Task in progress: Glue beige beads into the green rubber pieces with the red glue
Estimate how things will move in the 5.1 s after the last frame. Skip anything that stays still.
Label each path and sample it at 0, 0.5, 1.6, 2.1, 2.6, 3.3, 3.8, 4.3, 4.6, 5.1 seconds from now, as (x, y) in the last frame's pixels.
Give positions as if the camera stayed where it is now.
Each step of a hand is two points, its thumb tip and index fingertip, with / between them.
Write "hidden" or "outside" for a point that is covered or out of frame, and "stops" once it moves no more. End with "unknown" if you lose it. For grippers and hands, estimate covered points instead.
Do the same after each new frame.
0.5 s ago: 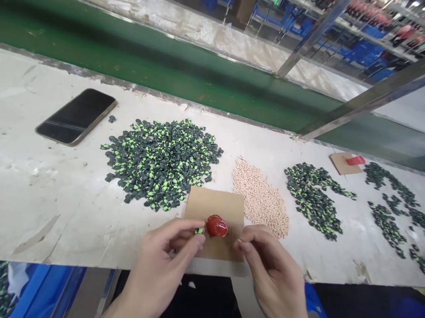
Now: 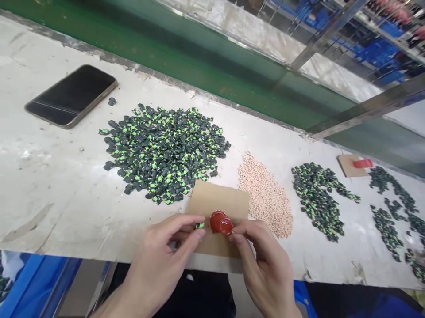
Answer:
green and black rubber piece: (200, 225) (223, 241) (258, 264) (265, 269) hidden hidden hidden hidden hidden hidden
beige bead: (232, 232) (251, 245) (261, 262) hidden hidden hidden hidden hidden hidden hidden
beige bead: hidden hidden hidden hidden hidden hidden hidden (275, 259) (265, 255) hidden
left hand: (201, 230)/(208, 225) (221, 245)/(227, 237) (273, 259)/(254, 256) (284, 269)/(260, 274) (179, 167)/(178, 149) (184, 170)/(179, 171) (236, 220)/(235, 224) (267, 252)/(279, 267) (255, 250)/(263, 277) (244, 268)/(249, 296)
right hand: (237, 233)/(230, 238) (251, 241)/(248, 250) (254, 262)/(259, 262) (250, 266)/(271, 263) (303, 219)/(302, 218) (270, 196)/(255, 194) (286, 212)/(274, 215) (283, 254)/(277, 255) (273, 256)/(263, 262) (253, 265)/(255, 284)

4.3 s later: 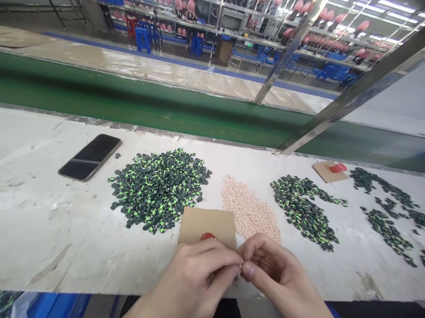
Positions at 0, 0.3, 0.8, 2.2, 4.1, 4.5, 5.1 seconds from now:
beige bead: (241, 265) (234, 263) hidden (231, 266) hidden hidden hidden
left hand: (235, 260)/(248, 273) (228, 260)/(236, 284) (223, 280)/(228, 305) (216, 266)/(217, 265) unknown
right hand: (241, 257)/(246, 263) (236, 261)/(234, 270) (231, 277)/(229, 290) (230, 265)/(229, 269) unknown

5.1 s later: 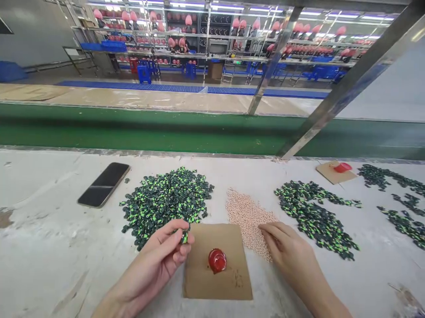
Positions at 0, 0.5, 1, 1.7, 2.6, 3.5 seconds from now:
green and black rubber piece: (185, 236) hidden hidden hidden (230, 287) (193, 262)
beige bead: hidden (275, 241) (251, 276) hidden (234, 286) (228, 268)
left hand: (188, 230)/(187, 227) (208, 243)/(202, 253) (239, 274)/(253, 283) (233, 276)/(249, 286) (217, 283)/(225, 286) (189, 263)/(199, 261)
right hand: (263, 228)/(257, 232) (275, 237)/(273, 240) (250, 268)/(257, 271) (240, 280)/(245, 274) (234, 282)/(235, 294) (235, 274)/(226, 276)

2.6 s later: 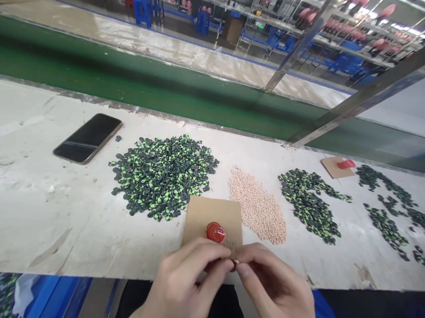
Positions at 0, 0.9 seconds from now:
green and black rubber piece: (232, 263) (191, 234)
beige bead: (236, 261) (224, 241)
left hand: (217, 257)/(230, 262) (185, 235)/(198, 234)
right hand: (237, 258)/(237, 269) (231, 247)/(222, 249)

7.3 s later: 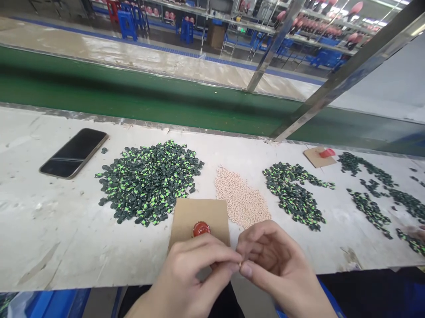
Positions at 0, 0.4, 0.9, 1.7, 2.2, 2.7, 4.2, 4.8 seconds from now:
green and black rubber piece: hidden hidden hidden (184, 245) (195, 252) (217, 264) (250, 249) hidden
beige bead: (240, 263) (231, 269) (221, 254) (211, 239) (219, 248) (225, 263) hidden hidden
left hand: (231, 259)/(247, 266) (225, 263)/(234, 275) (206, 266)/(218, 274) (180, 248)/(186, 246) (192, 256)/(197, 246) (218, 265)/(220, 264) (213, 247)/(217, 230) (163, 182)/(162, 188)
right hand: (239, 264)/(251, 246) (229, 266)/(233, 264) (216, 263)/(217, 273) (216, 239)/(209, 242) (220, 245)/(218, 253) (224, 261)/(223, 267) (252, 246)/(255, 249) (267, 213)/(264, 207)

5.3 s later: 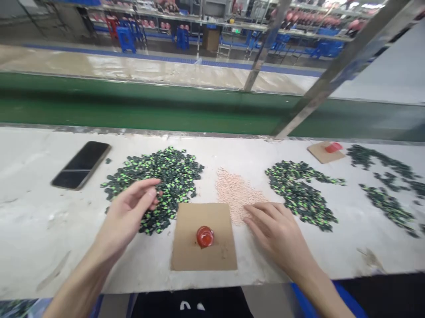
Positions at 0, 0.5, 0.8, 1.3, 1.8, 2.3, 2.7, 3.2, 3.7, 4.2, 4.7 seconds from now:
green and black rubber piece: (159, 190) (166, 203) hidden hidden hidden (185, 243) (185, 244) (216, 263) (218, 270) (218, 275) (242, 239)
beige bead: hidden hidden (258, 230) (238, 246) (216, 263) (215, 243) (215, 244) (230, 261) (228, 268) (222, 273) hidden
left hand: (163, 188)/(160, 186) (169, 197)/(168, 200) (199, 218)/(203, 217) (218, 247)/(231, 259) (203, 261)/(214, 269) (179, 247)/(189, 243) (179, 248)/(190, 246) (214, 260)/(215, 260) (214, 266)/(215, 268) (216, 268)/(215, 271) (198, 229)/(200, 224)
right hand: (249, 216)/(243, 211) (257, 211)/(251, 211) (258, 223)/(256, 224) (233, 243)/(236, 241) (219, 260)/(218, 267) (222, 245)/(213, 248) (221, 247)/(213, 250) (230, 260)/(228, 263) (228, 265)/(225, 269) (219, 269)/(217, 281) (254, 229)/(253, 229)

